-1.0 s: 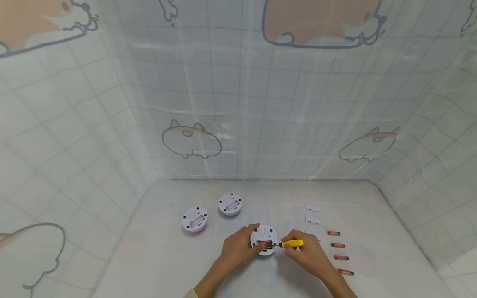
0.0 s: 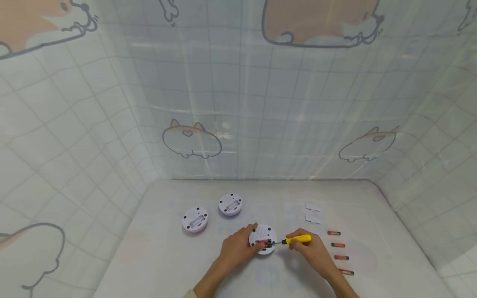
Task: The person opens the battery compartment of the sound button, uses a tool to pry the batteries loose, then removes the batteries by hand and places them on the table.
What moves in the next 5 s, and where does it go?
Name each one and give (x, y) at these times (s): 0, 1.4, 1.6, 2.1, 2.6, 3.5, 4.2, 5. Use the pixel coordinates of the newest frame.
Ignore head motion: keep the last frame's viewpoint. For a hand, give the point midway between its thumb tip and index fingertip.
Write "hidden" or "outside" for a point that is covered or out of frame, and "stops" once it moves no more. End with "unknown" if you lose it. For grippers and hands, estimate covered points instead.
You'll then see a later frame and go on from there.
yellow-handled screwdriver: (293, 240) (291, 242) (295, 239) (294, 243) (288, 249) (293, 240) (295, 239) (288, 243)
right hand: (283, 241) (281, 245) (286, 240) (283, 246) (276, 253) (284, 242) (285, 241) (279, 247)

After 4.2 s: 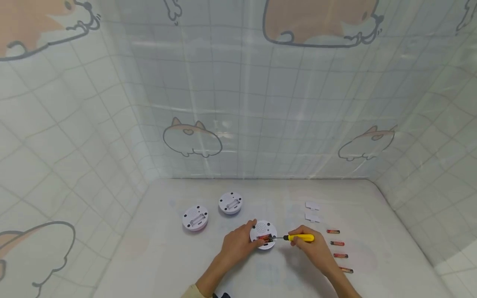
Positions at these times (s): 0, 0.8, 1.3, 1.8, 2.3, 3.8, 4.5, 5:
yellow-handled screwdriver: (294, 238) (288, 237) (292, 233) (283, 240) (294, 231) (307, 236) (310, 242) (307, 249)
right hand: (285, 240) (278, 245) (282, 241) (272, 250) (283, 239) (297, 245) (307, 252) (305, 263)

